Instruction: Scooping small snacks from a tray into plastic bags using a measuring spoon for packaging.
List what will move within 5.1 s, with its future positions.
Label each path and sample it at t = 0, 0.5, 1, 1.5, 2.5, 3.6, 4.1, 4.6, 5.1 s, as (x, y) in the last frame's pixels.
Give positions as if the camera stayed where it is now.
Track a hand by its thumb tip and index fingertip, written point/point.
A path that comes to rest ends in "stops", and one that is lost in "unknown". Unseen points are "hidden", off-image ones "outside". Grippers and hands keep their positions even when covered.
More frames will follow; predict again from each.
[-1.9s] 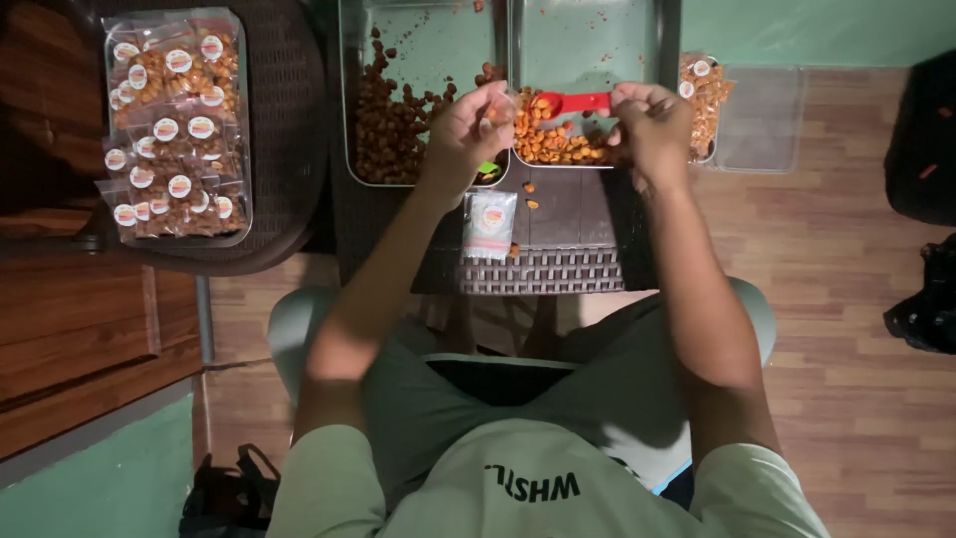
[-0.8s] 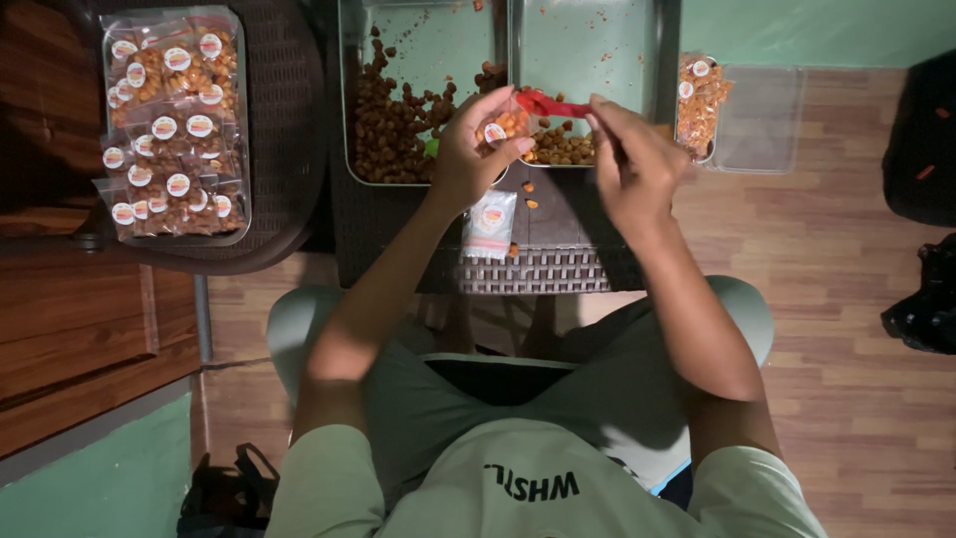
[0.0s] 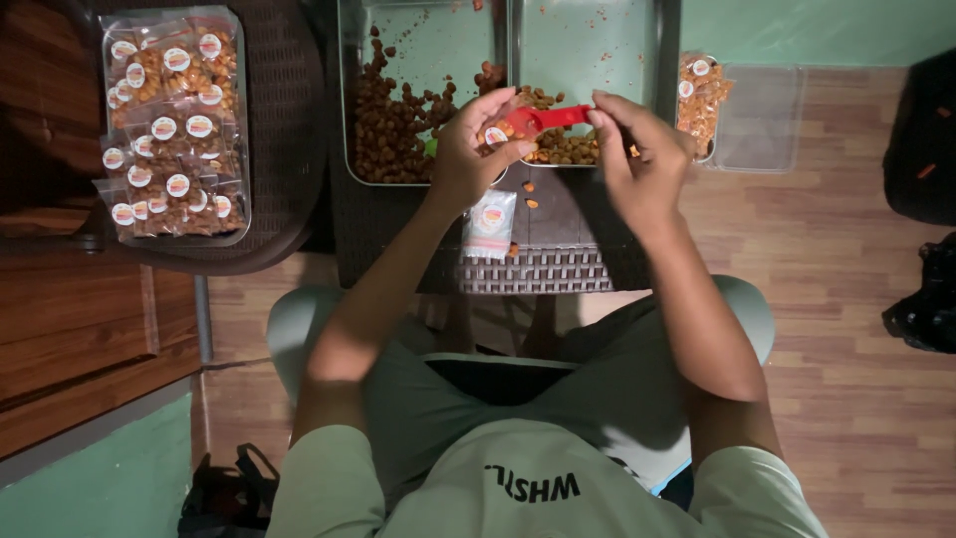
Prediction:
red measuring spoon: (550, 118) (556, 117) (592, 111) hidden hidden hidden hidden hidden hidden
small plastic bag with round sticker: (499, 131) (500, 136) (494, 126) (499, 127) (525, 149) (532, 154) (540, 146) (529, 143) (436, 119)
left hand: (531, 146)/(512, 91) (533, 153)/(516, 102) (523, 138)/(504, 105) (512, 119)/(504, 83) (536, 137)/(540, 124) (533, 139)/(544, 129) (554, 173)/(548, 130) (538, 162)/(531, 116) (437, 137)/(423, 103)
right hand: (593, 115)/(598, 97) (606, 111)/(608, 89) (629, 94)/(625, 84) (555, 155)/(541, 152) (542, 141)/(547, 127) (542, 147)/(549, 138) (561, 128)/(565, 122) (562, 128)/(567, 125) (456, 126)/(463, 104)

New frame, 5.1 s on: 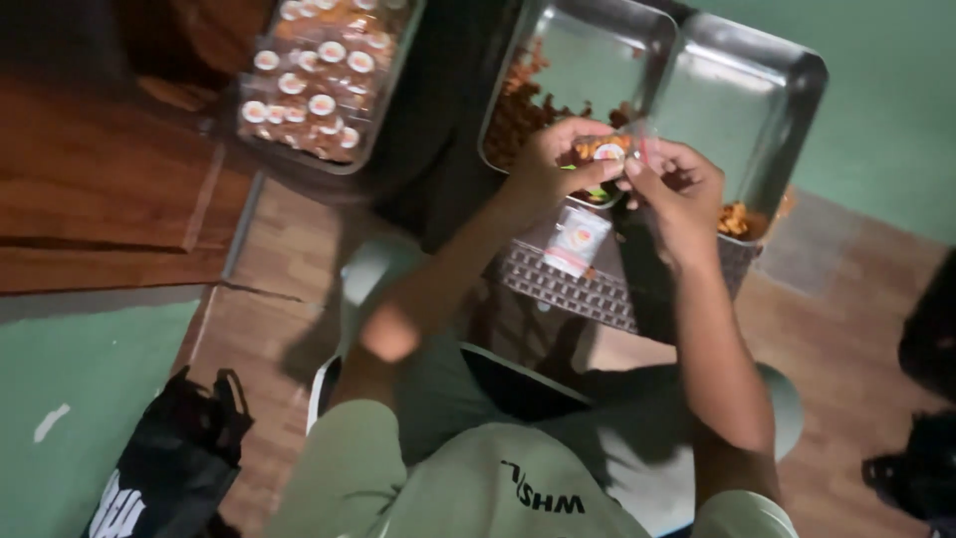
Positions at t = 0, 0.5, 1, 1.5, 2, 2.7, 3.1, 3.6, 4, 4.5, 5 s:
small plastic bag with round sticker: (608, 148) (423, 40) (405, 16) (414, 18) (450, 31) stops
small plastic bag with round sticker: (577, 239) (577, 239) (577, 239) (577, 239) (577, 239) (577, 239) (577, 239) (632, 263) (642, 282) (636, 279) (602, 306)
left hand: (616, 165)/(604, 130) (350, 63)/(333, 57) (289, 78)/(290, 75) (298, 72)/(297, 70) (342, 81)/(336, 70) (521, 183)/(515, 180) (577, 237)/(574, 236) (591, 247)/(591, 247) (652, 314)/(645, 312) (628, 305)/(624, 297) (611, 322)/(602, 325)
right hand: (633, 162)/(642, 145) (432, 39)/(443, 30) (410, 1)/outside (429, 16)/(424, 8) (541, 125)/(541, 146) (618, 322)/(631, 311) (608, 307)/(608, 295) (635, 290)/(638, 298) (655, 325)/(652, 322) (635, 329)/(644, 321) (620, 345)/(622, 338)

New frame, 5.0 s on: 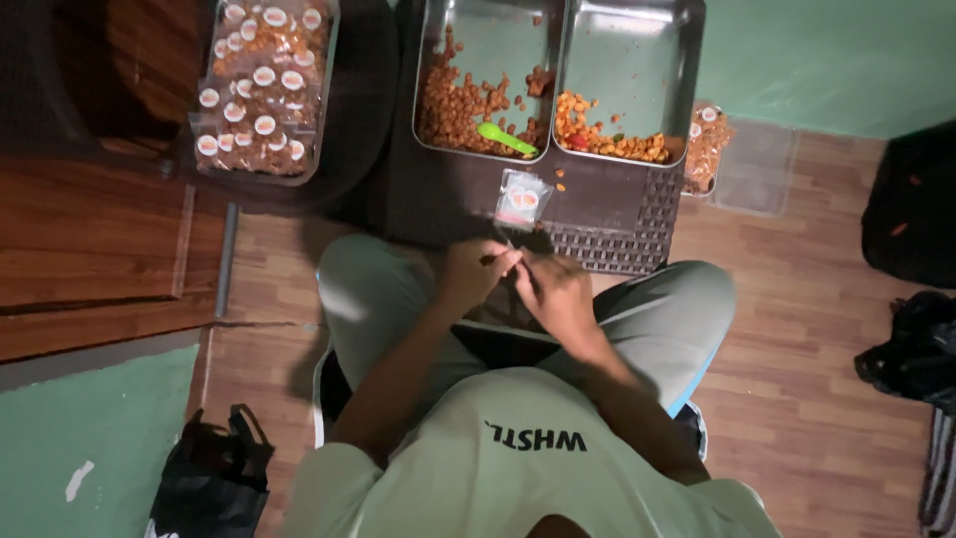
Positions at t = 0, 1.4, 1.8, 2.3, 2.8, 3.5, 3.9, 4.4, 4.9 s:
left hand: (513, 253)/(510, 259) (518, 267)/(508, 275) (517, 272)/(510, 274) (509, 275)/(500, 287) (514, 275)/(504, 288) (522, 261)/(506, 256) (537, 272)/(531, 224) (533, 274)/(527, 227) (538, 274)/(532, 232)
right hand: (521, 268)/(521, 262) (522, 280)/(521, 269) (529, 274)/(525, 256) (529, 285)/(522, 277) (525, 282)/(519, 274) (542, 255)/(544, 255) (545, 257)/(538, 259) stops

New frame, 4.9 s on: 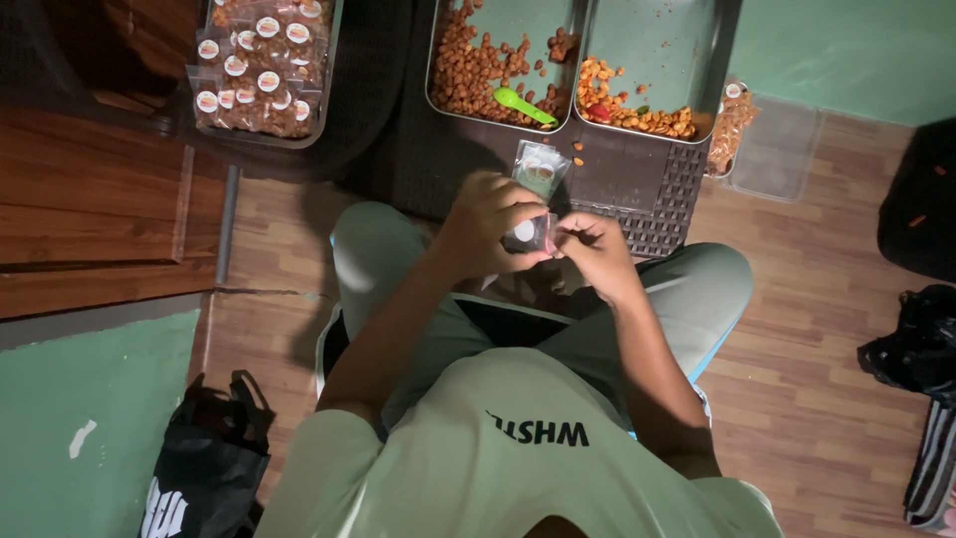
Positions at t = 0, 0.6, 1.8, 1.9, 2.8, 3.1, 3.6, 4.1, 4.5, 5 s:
green measuring spoon: (523, 105) (523, 105) (519, 102) (519, 98) (537, 82) (546, 96) (507, 104) (512, 86) (514, 65) (468, 52)
small plastic bag with round sticker: (530, 232) (533, 238) (446, 112) (420, 100) (430, 74) (433, 74) (433, 79) (439, 83) (451, 87) (449, 90)
left hand: (551, 255)/(548, 211) (547, 261)/(550, 218) (463, 117)/(446, 97) (441, 102)/(428, 91) (448, 86)/(432, 57) (446, 86)/(433, 60) (443, 91)/(441, 63) (458, 98)/(443, 56) (463, 102)/(453, 66) (463, 95)/(451, 61)
right hand: (556, 237)/(548, 237) (549, 226)/(541, 227) (536, 124)/(538, 131) (535, 121)/(535, 112) (573, 95)/(571, 98) (596, 84)/(580, 73) (545, 110)/(522, 110) (532, 81)/(515, 82) (540, 50)/(524, 55) (484, 29)/(474, 39)

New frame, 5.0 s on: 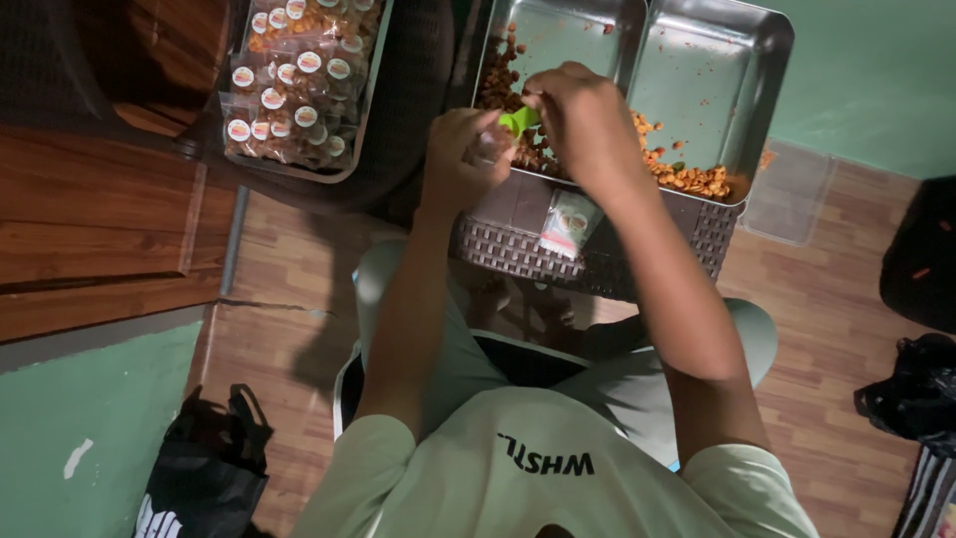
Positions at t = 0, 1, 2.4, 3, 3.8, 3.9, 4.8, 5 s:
green measuring spoon: (521, 118) (560, 131) (570, 105) (538, 108) (525, 105) (519, 112) (530, 101) (549, 88)
small plastic bag with round sticker: (491, 145) (440, 103) (489, 129) (489, 132) (487, 135) (487, 138) (497, 129) (493, 125)
left hand: (504, 149)/(498, 120) (455, 116)/(440, 87) (512, 146)/(496, 104) (513, 145)/(501, 110) (511, 143)/(497, 105) stops
right hand: (541, 100)/(530, 109) (590, 113)/(586, 114) (611, 86)/(602, 89) (567, 80)/(561, 88) (544, 76)/(545, 72) (543, 88)/(533, 83) (550, 83)/(547, 80) (582, 67)/(583, 62)

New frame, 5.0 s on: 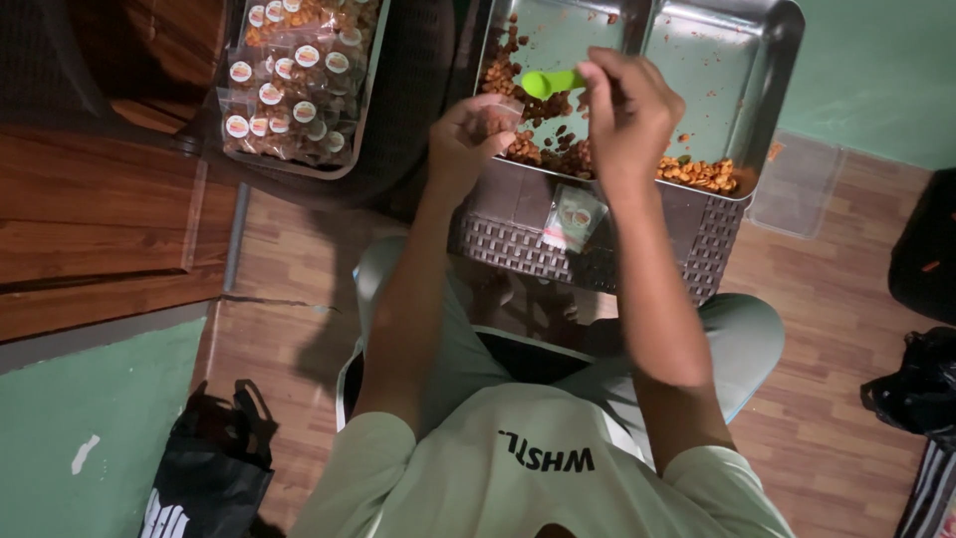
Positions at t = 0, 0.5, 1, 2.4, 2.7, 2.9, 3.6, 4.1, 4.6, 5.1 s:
green measuring spoon: (553, 82) (552, 145) (542, 150) hidden hidden hidden hidden hidden (539, 171) (539, 171)
small plastic bag with round sticker: (496, 120) (492, 118) (503, 131) (517, 149) (520, 154) (523, 156) (527, 154) (493, 163) (343, 126) (278, 87)
left hand: (508, 136)/(501, 102) (499, 116)/(496, 113) (510, 120)/(504, 107) (516, 139)/(515, 139) (518, 139)/(514, 137) (520, 140)/(517, 133) (523, 140)/(520, 146) (492, 151)/(505, 132) (366, 122)/(347, 106) (297, 79)/(269, 62)
right hand: (587, 60)/(588, 55) (580, 133)/(576, 130) (576, 173)/(575, 172) (523, 145)/(526, 142) (521, 151)/(526, 141) (524, 149)/(530, 141) (529, 143)/(530, 145) (510, 133)/(508, 132) (450, 135)/(451, 111) (407, 134)/(409, 119)

